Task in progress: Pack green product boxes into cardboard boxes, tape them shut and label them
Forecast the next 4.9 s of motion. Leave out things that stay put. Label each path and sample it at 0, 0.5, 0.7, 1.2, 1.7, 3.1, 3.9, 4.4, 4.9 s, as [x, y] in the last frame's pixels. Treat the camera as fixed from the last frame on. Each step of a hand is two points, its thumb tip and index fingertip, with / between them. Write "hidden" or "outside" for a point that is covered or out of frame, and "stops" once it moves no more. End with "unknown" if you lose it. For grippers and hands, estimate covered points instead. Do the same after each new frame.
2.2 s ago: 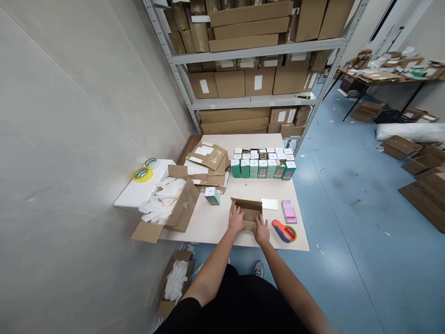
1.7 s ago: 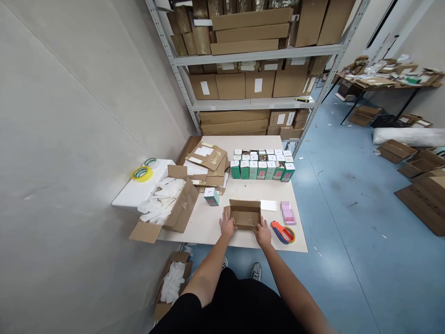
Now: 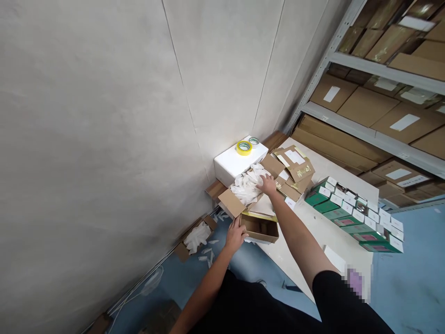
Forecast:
small brown cardboard box: [260, 227] [261, 229] [263, 232] [285, 243] [340, 262] [331, 239] [312, 239] [311, 232] [318, 233]
white padding sheet: hidden [257, 180] [259, 181] [304, 196] outside [345, 238] [317, 237] [312, 230] [326, 226]
left hand: [246, 235]/[246, 233] [247, 239]/[247, 237] [248, 240]/[248, 238] [259, 244]/[259, 242] [294, 248]/[293, 247] [298, 239]/[298, 238] [287, 241]/[288, 242] [293, 242]/[291, 239] [287, 213]/[288, 205]
right hand: [256, 185]/[260, 176] [258, 181]/[256, 182] [259, 180]/[257, 181] [279, 184]/[275, 183] [357, 235]/[348, 231] [323, 234]/[319, 229] [308, 235]/[306, 229] [307, 242]/[310, 231] [297, 208]/[296, 204]

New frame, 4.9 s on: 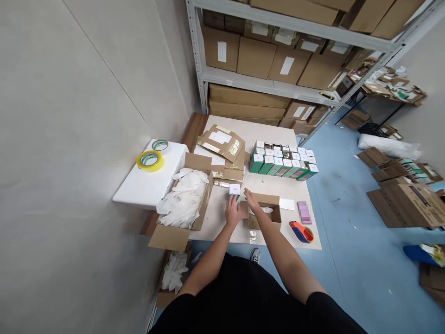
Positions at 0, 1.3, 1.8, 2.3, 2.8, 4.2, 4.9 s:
small brown cardboard box: [264, 212] [264, 212] [270, 213] [275, 212] [284, 226] [207, 250] [252, 238]
green product box: [234, 192] [265, 200] [265, 211] [264, 213] [265, 222] [215, 234] [240, 223]
white padding sheet: hidden hidden hidden hidden hidden [175, 208] [225, 198]
left hand: [238, 204]/[237, 194] [250, 198]/[249, 193] [255, 216]/[255, 205] [257, 221]/[255, 221] [263, 235]/[262, 236] [213, 254]/[213, 253] [240, 243]/[239, 245]

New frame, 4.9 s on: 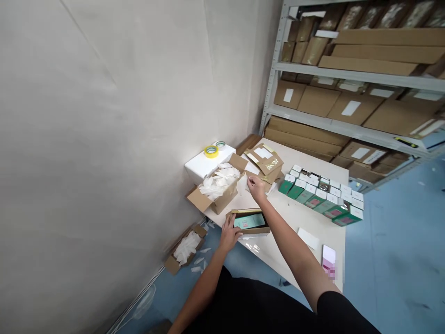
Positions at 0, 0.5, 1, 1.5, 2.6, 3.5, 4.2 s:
small brown cardboard box: [250, 223] [275, 225] [275, 225] [271, 222] [274, 224] stops
green product box: [249, 221] [271, 222] [273, 227] [274, 225] [274, 225] [274, 225] hidden
white padding sheet: [243, 184] [289, 206] [291, 217] [272, 222] [275, 222] [275, 222] hidden
left hand: [241, 232]/[239, 233] [263, 230]/[263, 228] [263, 229]/[270, 217] [260, 224]/[266, 204] [253, 229]/[265, 223] [265, 217]/[272, 205] [264, 226]/[267, 217]
right hand: [249, 180]/[246, 181] [299, 208]/[295, 207] [301, 221]/[299, 219] [276, 228]/[280, 224] [285, 237]/[289, 226] [286, 239]/[291, 245] [292, 240]/[298, 237]

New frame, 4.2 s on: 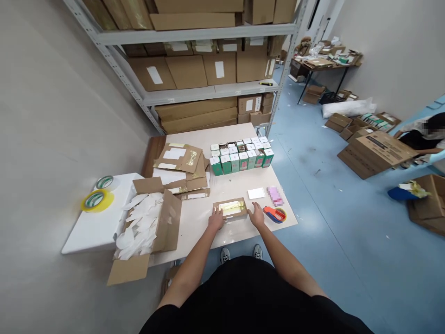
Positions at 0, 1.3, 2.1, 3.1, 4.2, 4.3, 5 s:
small brown cardboard box: [232, 210] [231, 210] [222, 213] stops
orange and blue tape dispenser: [275, 214] [250, 200] [233, 211] [231, 208] [245, 206] stops
left hand: [225, 220]/[222, 210] [229, 225]/[222, 211] [229, 203]/[231, 202] [220, 202]/[222, 203] [207, 213]/[211, 213] [208, 213]/[212, 213] [214, 213]/[210, 213]
right hand: [249, 209]/[252, 203] [250, 207]/[251, 204] [235, 219]/[233, 213] [231, 208]/[233, 209] [244, 206]/[250, 207] stops

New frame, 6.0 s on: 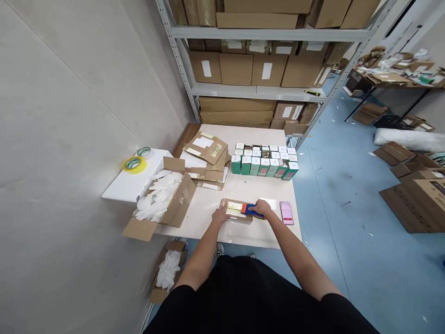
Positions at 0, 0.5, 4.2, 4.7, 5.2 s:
orange and blue tape dispenser: [252, 211] [273, 214] hidden [258, 211] hidden
left hand: [231, 216]/[227, 203] [231, 216]/[227, 202] [224, 222]/[224, 217] [228, 218]/[223, 207] [228, 193]/[232, 195]
right hand: [249, 209]/[256, 208] [270, 212]/[277, 212] unknown

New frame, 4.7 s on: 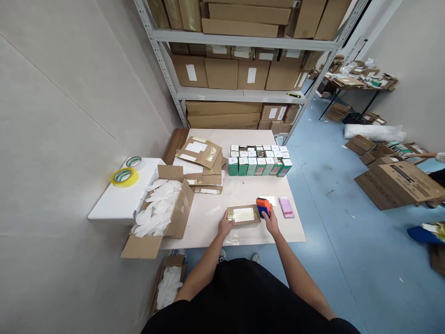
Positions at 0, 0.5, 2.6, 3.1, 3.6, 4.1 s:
orange and blue tape dispenser: [264, 208] hidden [250, 212] [250, 211] [273, 212] [270, 216]
left hand: [234, 220]/[227, 210] [235, 194]/[238, 196] [224, 216]/[223, 216] [230, 211]/[229, 214] stops

